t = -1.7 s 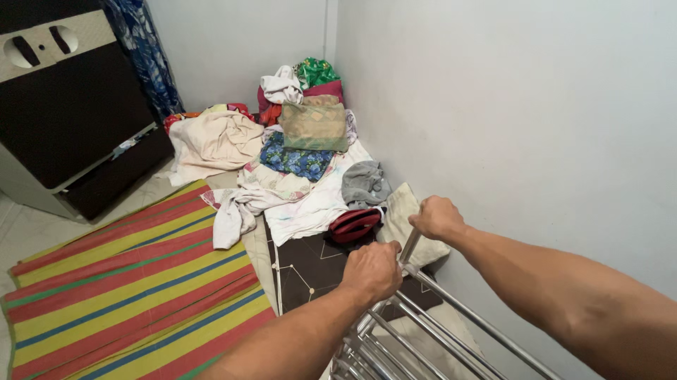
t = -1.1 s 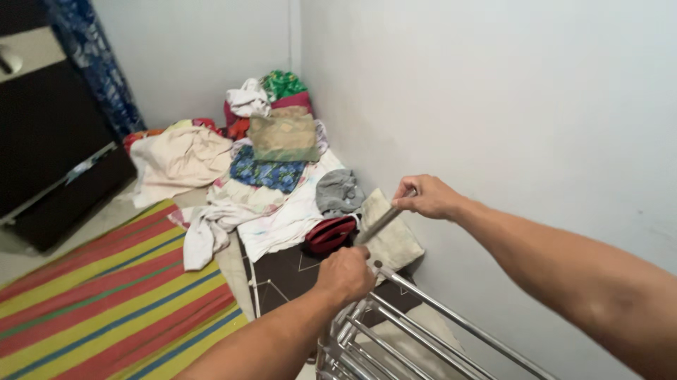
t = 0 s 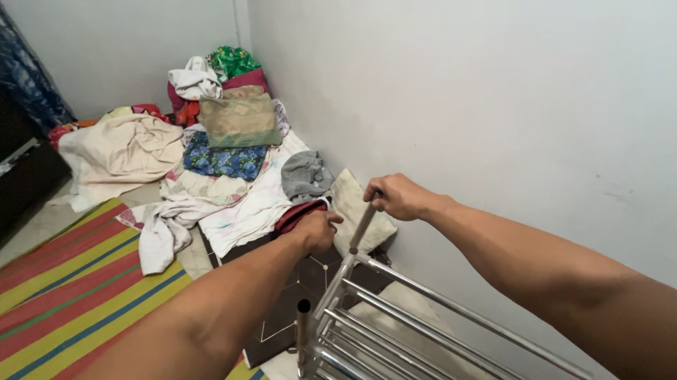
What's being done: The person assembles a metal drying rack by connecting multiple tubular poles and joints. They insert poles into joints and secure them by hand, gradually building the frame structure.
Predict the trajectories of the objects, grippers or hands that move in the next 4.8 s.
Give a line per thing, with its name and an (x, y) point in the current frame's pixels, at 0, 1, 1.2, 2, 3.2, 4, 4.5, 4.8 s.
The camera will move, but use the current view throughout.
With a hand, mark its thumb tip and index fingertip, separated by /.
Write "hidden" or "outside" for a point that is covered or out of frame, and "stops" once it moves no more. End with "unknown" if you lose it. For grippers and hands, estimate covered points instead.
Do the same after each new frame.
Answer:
short steel tube: (365, 222) (358, 230) (356, 232) (356, 237) (351, 230) (364, 234) (365, 243) (370, 241)
short steel tube: (304, 327) (304, 327) (304, 327) (304, 327) (304, 327) (304, 327) (307, 335) (310, 341)
left hand: (333, 229)/(342, 221) (342, 244)/(346, 235) (346, 260)/(352, 252) (349, 260)/(344, 246) (353, 230)/(357, 227) (359, 255)/(355, 248) (351, 290)/(347, 288) (356, 266)/(354, 263)
right hand: (374, 203)/(368, 199) (369, 217)/(361, 211) (366, 220)/(362, 213) (355, 225)/(367, 218) (353, 226)/(366, 218) (350, 217)/(382, 228) (363, 224)/(378, 223) (360, 224)/(383, 219)

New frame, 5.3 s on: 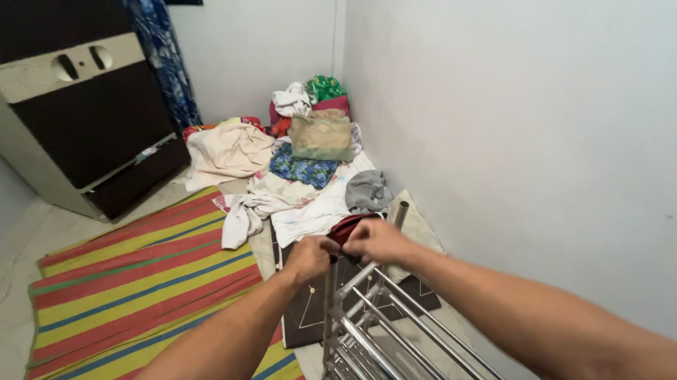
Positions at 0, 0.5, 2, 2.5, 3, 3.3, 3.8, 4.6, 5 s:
short steel tube: (331, 283) (337, 261) (333, 243) (331, 243) (335, 243) (340, 247) hidden hidden hidden
left hand: (327, 254)/(340, 247) (342, 270)/(343, 260) (347, 259)/(351, 250) (345, 265)/(343, 257) (342, 264)/(340, 256) (349, 256)/(349, 243) (385, 272)/(385, 241) outside outside
right hand: (349, 248)/(353, 246) (333, 222)/(328, 231) (331, 200)/(335, 209) (328, 219)/(339, 230) (322, 242)/(336, 228) (341, 250)/(349, 238) (409, 279)/(414, 267) outside outside

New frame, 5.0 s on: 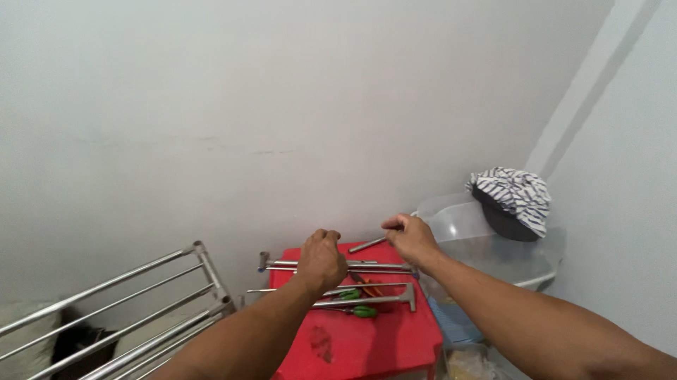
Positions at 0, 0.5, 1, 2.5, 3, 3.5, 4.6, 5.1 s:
short steel tube: hidden hidden hidden (314, 258) (323, 227) (249, 228) (216, 221) (215, 225)
short steel tube: hidden hidden hidden (325, 280) (312, 257) (203, 267) (178, 246) (189, 241)
left hand: (338, 256)/(336, 236) (326, 236)/(328, 221) (305, 241)/(304, 229) (305, 283)/(305, 276) (296, 279)/(292, 274) (230, 295)/(213, 294) (194, 262)/(195, 271) (197, 258)/(189, 261)
right hand: (389, 233)/(385, 226) (381, 224)/(378, 221) (351, 223)/(349, 221) (331, 265)/(331, 257) (335, 240)/(334, 231) (279, 241)/(275, 236) (222, 214)/(220, 207) (219, 217)/(216, 212)

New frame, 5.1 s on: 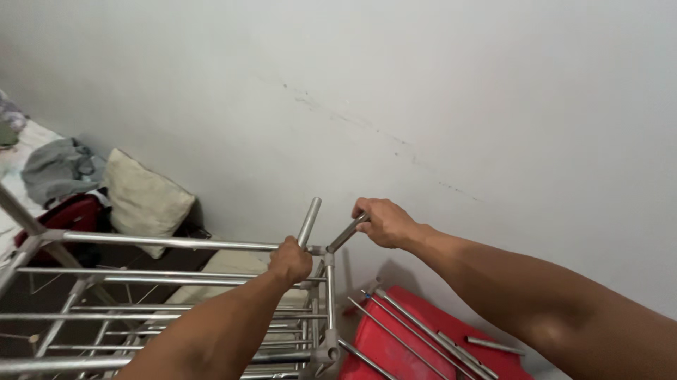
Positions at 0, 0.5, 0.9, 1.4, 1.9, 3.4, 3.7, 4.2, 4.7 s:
short steel tube: (347, 233) (348, 234) (344, 234) (341, 234) (336, 237) (340, 236) (336, 244) (341, 239) (344, 247)
short steel tube: (308, 225) (322, 222) (328, 225) (329, 230) (327, 237) (318, 237) (319, 244) (322, 242) (323, 247)
left hand: (306, 253)/(297, 248) (315, 250)/(308, 242) (322, 252)/(314, 245) (322, 254)/(313, 249) (327, 257)/(317, 254) (320, 258)/(310, 252) (322, 260)/(311, 256) (325, 259)/(315, 260) (327, 262)/(316, 262)
right hand: (358, 228)/(358, 217) (360, 231)/(360, 221) (359, 235)/(356, 224) (354, 230)/(348, 219) (343, 234)/(344, 222) (327, 221)/(337, 223) (320, 207)/(336, 225) (331, 201)/(342, 220) (332, 216)/(349, 224)

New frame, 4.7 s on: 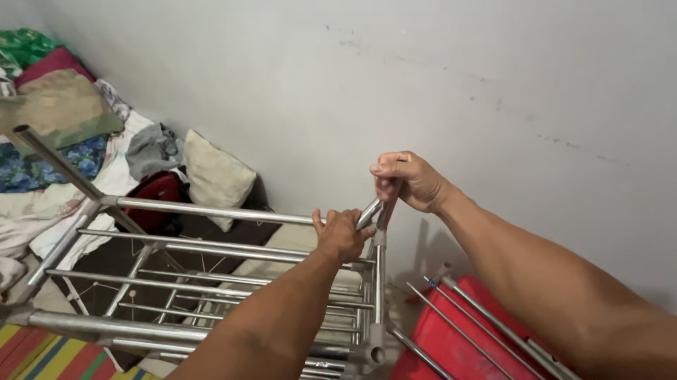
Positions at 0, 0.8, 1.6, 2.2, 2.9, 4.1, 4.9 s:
short steel tube: (369, 213) (365, 211) (353, 198) (362, 180) (354, 178) (399, 220) (544, 186)
left hand: (374, 229)/(362, 230) (371, 226)/(359, 228) (361, 231)/(353, 246) (370, 223)/(349, 218) (373, 228)/(349, 215) (410, 259)/(413, 245) (518, 337)/(553, 303)
right hand: (375, 167)/(396, 176) (379, 157)/(387, 179) (401, 182)/(411, 173) (369, 174)/(376, 176) (373, 178)/(396, 190) (400, 195)/(389, 176) (560, 34)/(518, 85)

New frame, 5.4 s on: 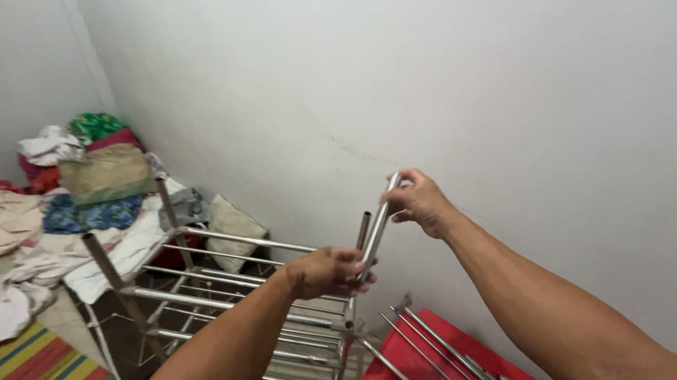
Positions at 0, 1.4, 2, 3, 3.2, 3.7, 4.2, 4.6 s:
short steel tube: (380, 225) (346, 300) (348, 295) (349, 301) (347, 297) (354, 301) stops
left hand: (363, 261)/(373, 264) (328, 344)/(339, 318) (348, 326)/(349, 320) (352, 312)/(348, 304) (351, 315)/(349, 306) (349, 330)/(348, 316) (351, 334)/(348, 327) (355, 332)/(355, 314)
right hand: (385, 196)/(390, 182) (349, 292)/(348, 282) (347, 291)/(348, 273) (337, 297)/(339, 281) (331, 283)/(334, 281) (338, 273)/(346, 293) (350, 275)/(354, 292) (351, 271)/(356, 288)

